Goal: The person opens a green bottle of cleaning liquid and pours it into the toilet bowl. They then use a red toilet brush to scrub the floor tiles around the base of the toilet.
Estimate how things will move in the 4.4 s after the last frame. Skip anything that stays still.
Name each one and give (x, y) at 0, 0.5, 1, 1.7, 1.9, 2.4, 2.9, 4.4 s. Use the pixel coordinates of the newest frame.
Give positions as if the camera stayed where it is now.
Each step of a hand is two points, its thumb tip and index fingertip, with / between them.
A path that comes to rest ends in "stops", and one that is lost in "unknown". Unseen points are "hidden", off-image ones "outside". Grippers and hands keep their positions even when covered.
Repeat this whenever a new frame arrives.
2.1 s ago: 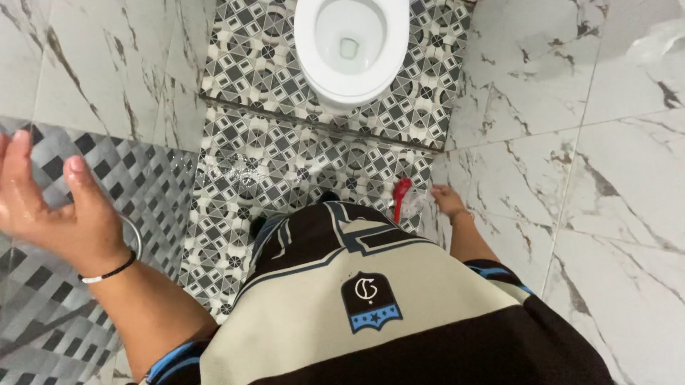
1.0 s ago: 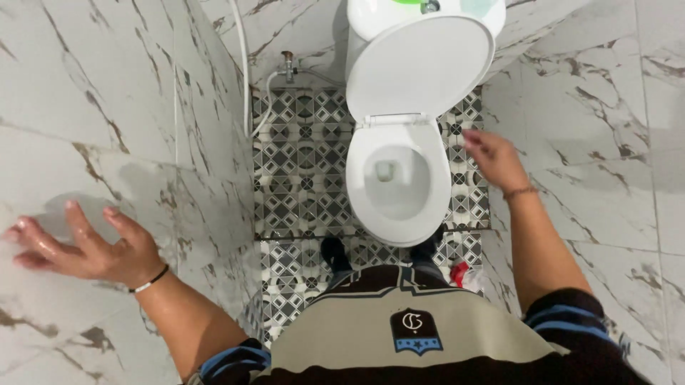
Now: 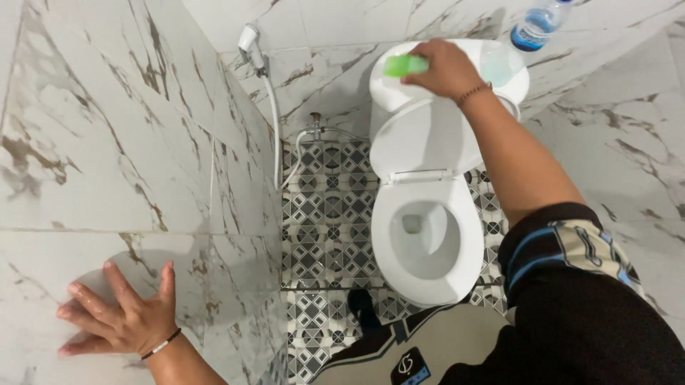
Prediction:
small green bottle: (406, 66) (434, 310) (551, 362) (607, 334) (651, 355) (642, 349) (658, 349) (616, 311)
left hand: (167, 270)/(109, 270) (416, 299)/(418, 269) (560, 381)/(581, 357) (666, 372)/(671, 332) (661, 370)/(674, 347) (664, 356)/(644, 343) (665, 336)/(635, 334) (619, 278)/(590, 291)
right hand: (404, 82)/(413, 57) (436, 322)/(432, 295) (544, 369)/(516, 349) (607, 359)/(590, 325) (643, 368)/(598, 321) (635, 359)/(596, 323) (647, 359)/(614, 321) (600, 313)/(618, 292)

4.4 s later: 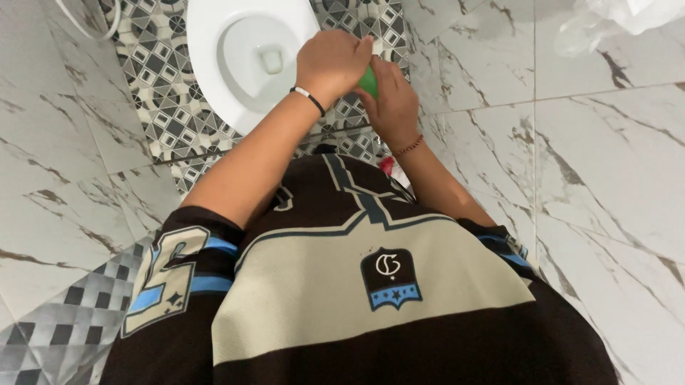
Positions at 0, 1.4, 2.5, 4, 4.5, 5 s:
small green bottle: (367, 79) (435, 48) (443, 7) (257, 110) (167, 136) (144, 139)
left hand: (371, 36)/(355, 67) (236, 82)/(252, 110) (219, 107)/(236, 133) (244, 120)/(240, 84) (141, 144)/(144, 116) (125, 135)/(127, 110)
right hand: (356, 87)/(371, 55) (430, 51)/(432, 46) (441, 5)/(443, 5) (275, 109)/(263, 101) (194, 132)/(181, 109) (162, 139)/(161, 120)

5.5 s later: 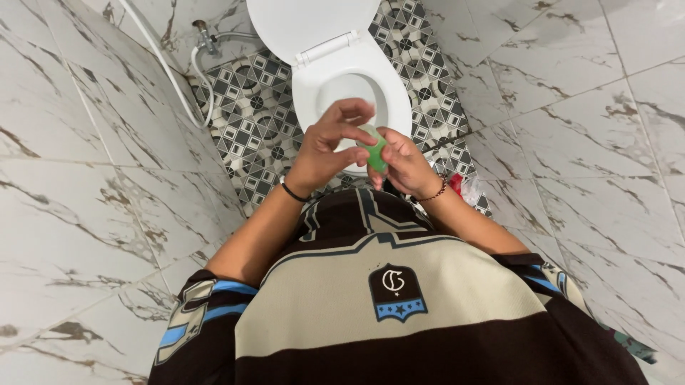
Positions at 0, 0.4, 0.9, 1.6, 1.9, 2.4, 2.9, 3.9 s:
small green bottle: (374, 149) (363, 148) (359, 159) (360, 140) (379, 116) (395, 101) (347, 90) outside
left hand: (368, 155)/(372, 141) (360, 151)/(362, 106) (346, 160)/(352, 138) (342, 140)/(344, 114) (371, 111)/(363, 88) (396, 97)/(386, 74) (338, 102)/(313, 72) (257, 153)/(248, 145)
right hand: (387, 146)/(366, 143) (377, 146)/(355, 144) (375, 147)/(347, 155) (370, 119)/(351, 144) (385, 95)/(368, 113) (396, 82)/(381, 103) (342, 64)/(338, 97) outside

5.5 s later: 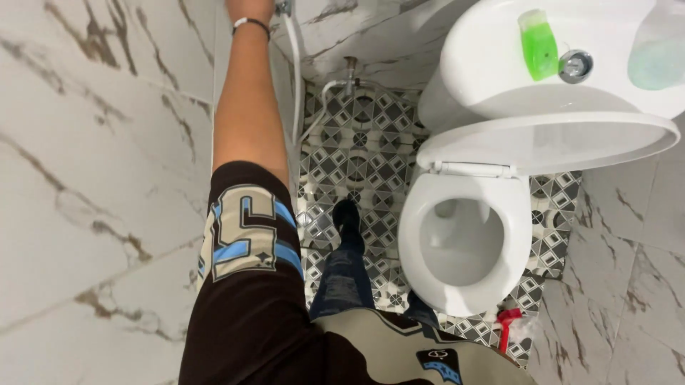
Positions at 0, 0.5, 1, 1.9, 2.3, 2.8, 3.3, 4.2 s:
white bidet sprayer with hose: hidden outside (383, 141) outside outside (543, 349) (538, 353) (504, 351)
right hand: (478, 347)/(475, 335) (474, 315)/(468, 308) (479, 340)/(477, 335) (508, 364)/(515, 338) (522, 345)/(507, 329) (497, 374)/(491, 358) outside outside

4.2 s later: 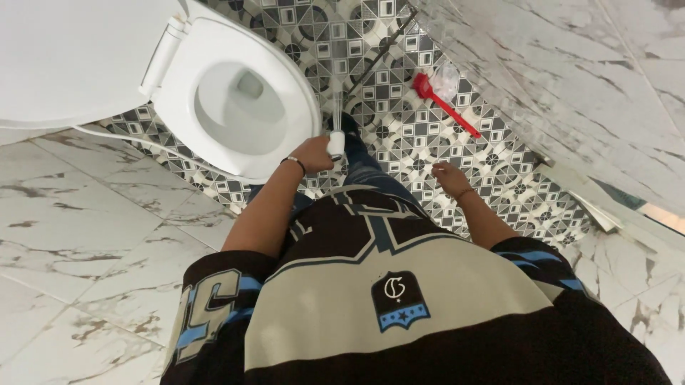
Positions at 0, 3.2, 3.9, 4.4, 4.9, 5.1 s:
left hand: (329, 163)/(328, 149) (210, 248)/(209, 242) (177, 239)/(153, 234) (258, 212)/(238, 189) (292, 189)/(274, 164) (306, 170)/(287, 145)

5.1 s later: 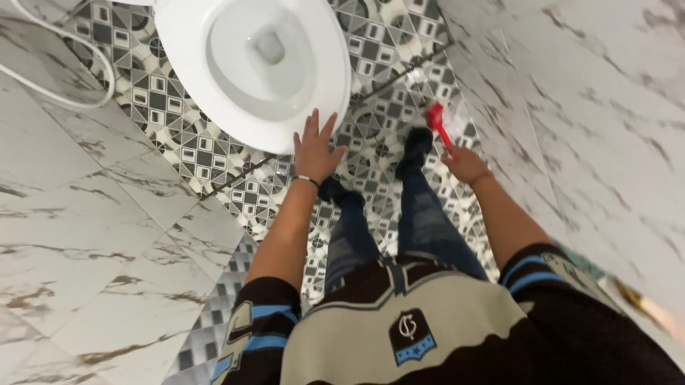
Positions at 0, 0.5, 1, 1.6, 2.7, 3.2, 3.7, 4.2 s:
red toilet brush: (443, 134) (443, 134) (446, 129) (425, 70) (394, 77) (389, 63) (382, 35) (387, 17)
left hand: (344, 151)/(333, 115) (343, 123)/(318, 102) (357, 128)/(333, 104) (359, 127)/(335, 110) (360, 127)/(338, 109) (361, 128)/(337, 109) (358, 128)/(339, 114) (350, 126)/(348, 125)
right hand: (441, 161)/(445, 150) (441, 147)/(451, 140) (443, 134)/(446, 131) (425, 72)/(422, 49) (400, 73)/(392, 58) (392, 59)/(382, 46) (389, 32)/(387, 26) (392, 25)/(389, 14)

